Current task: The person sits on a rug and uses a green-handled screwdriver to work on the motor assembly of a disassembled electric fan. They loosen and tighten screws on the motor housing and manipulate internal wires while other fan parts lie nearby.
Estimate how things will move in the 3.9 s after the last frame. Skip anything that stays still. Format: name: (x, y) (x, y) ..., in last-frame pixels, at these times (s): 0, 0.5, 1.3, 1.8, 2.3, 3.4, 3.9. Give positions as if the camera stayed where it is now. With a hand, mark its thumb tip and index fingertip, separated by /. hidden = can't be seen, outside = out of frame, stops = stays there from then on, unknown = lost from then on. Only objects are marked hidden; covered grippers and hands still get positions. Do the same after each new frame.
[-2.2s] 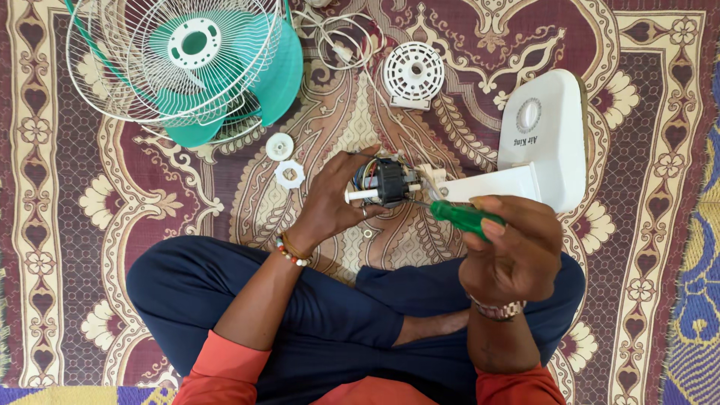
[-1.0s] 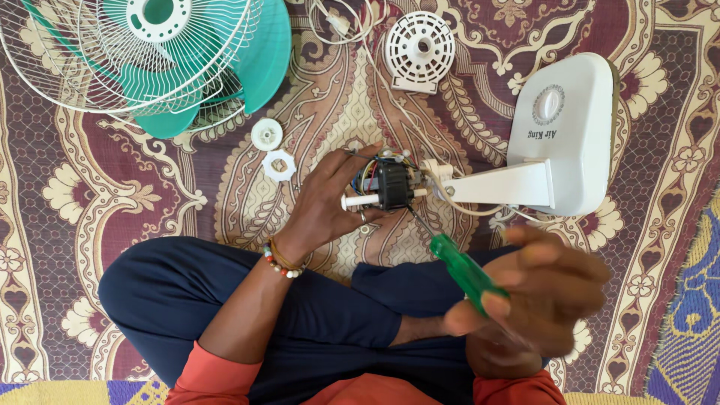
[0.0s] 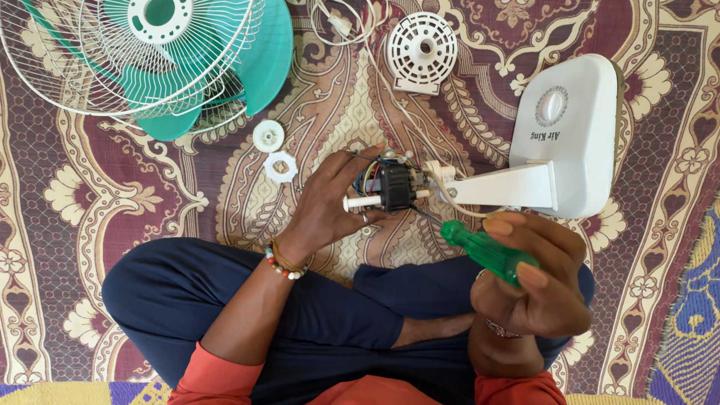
green-handled screwdriver: (478, 247) (470, 261) (476, 270) (471, 260) (472, 250) (475, 241) (470, 250)
right hand: (501, 278)/(534, 261) (480, 310)/(516, 292) (496, 333)/(542, 310) (489, 321)/(514, 297) (498, 302)/(517, 278) (499, 277)/(536, 251) (496, 275)/(532, 253)

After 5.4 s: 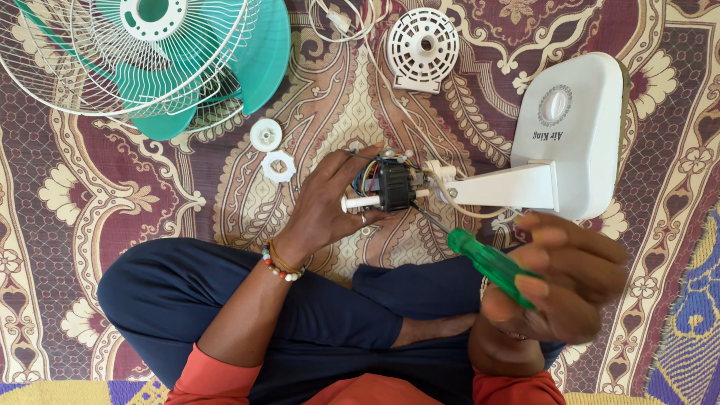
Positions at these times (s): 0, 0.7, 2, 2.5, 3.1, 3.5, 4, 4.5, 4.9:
green-handled screwdriver: (478, 256) (488, 252) (502, 287) (506, 281) (513, 281) (513, 285) (533, 237) (436, 197) (441, 209)
black gearbox with white knob: (393, 187) (395, 181) (397, 166) (399, 162) (403, 160) (401, 161) (397, 158) (398, 162) (401, 166)
fan motor on white stand: (382, 182) (382, 179) (379, 171) stops
left hand: (381, 221)/(377, 146) (384, 216)/(381, 141) (388, 209)/(371, 129) (391, 205)/(373, 122) (392, 203)/(376, 121) (392, 204)/(375, 123) (390, 203)/(371, 123) (390, 203)/(371, 129) (389, 206)/(372, 132)
right hand: (493, 298)/(542, 277) (501, 266)/(548, 238) (509, 286)/(578, 304) (514, 281)/(582, 290) (524, 281)/(601, 288) (525, 286)/(603, 292) (504, 219)/(526, 205) (413, 184)/(423, 179) (421, 194)/(430, 194)

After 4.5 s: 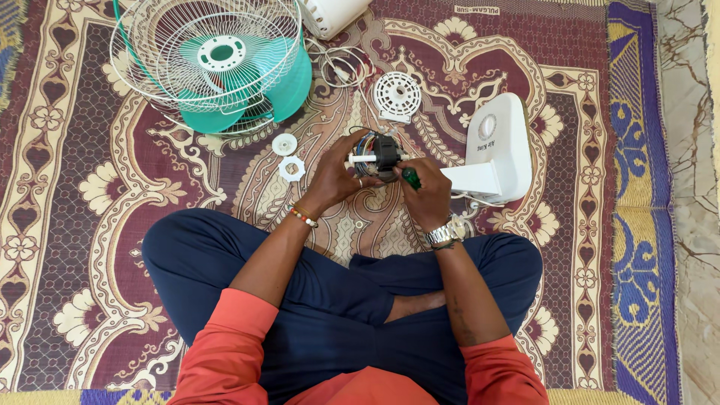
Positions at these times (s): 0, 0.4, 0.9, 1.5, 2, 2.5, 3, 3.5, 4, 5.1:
green-handled screwdriver: (411, 177) (415, 176) (417, 180) (416, 183) (422, 182) (396, 218) (382, 230) (393, 228) (427, 187) (421, 191)
black gearbox with white knob: (385, 153) (387, 156) (387, 156) (387, 156) (386, 159) (387, 157) (387, 161) (387, 162) (388, 169) (392, 165)
fan motor on white stand: (374, 158) (375, 159) (375, 161) (378, 161) (377, 162) (379, 161) (379, 166) (378, 167) (377, 171) (379, 174)
left hand: (382, 188)/(369, 131) (382, 189)/(369, 135) (384, 182)/(370, 137) (386, 180)/(372, 141) (381, 182)/(371, 145) (383, 182)/(373, 146) stops
right hand: (395, 170)/(401, 165) (401, 168)/(406, 165) (401, 170)/(407, 168) (399, 172)/(405, 170) (404, 169)/(411, 167) (384, 222)/(389, 219) (374, 240)/(377, 232) (383, 238)/(392, 235) (393, 190)/(413, 160) (390, 186)/(407, 160)

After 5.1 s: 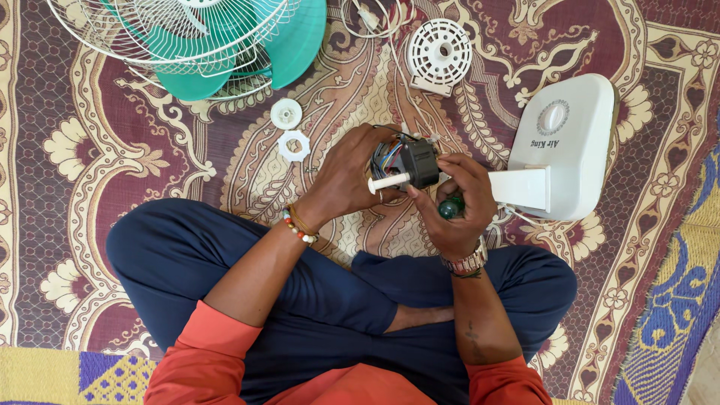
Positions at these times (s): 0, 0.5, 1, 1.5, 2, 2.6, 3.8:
green-handled screwdriver: (450, 208) (449, 196) (441, 199) (440, 214) (448, 250) (422, 228) (462, 187)
black gearbox with white knob: (420, 164) (422, 157) (414, 162) (414, 172) (409, 248) (406, 224) (410, 221)
fan motor on white stand: (401, 163) (398, 162) (397, 166) (399, 169) (402, 171) (403, 170) (402, 178)
left hand: (396, 197)/(396, 132) (400, 197)/(396, 131) (394, 167)/(387, 134) (391, 164)/(388, 142) (390, 158)/(383, 145) (388, 156)/(381, 139) (392, 159)/(378, 144)
right hand: (411, 186)/(442, 163) (418, 175)/(446, 148) (406, 184)/(434, 157) (404, 192)/(436, 165) (425, 267)/(424, 232) (418, 241)/(419, 215) (445, 176)/(446, 159)

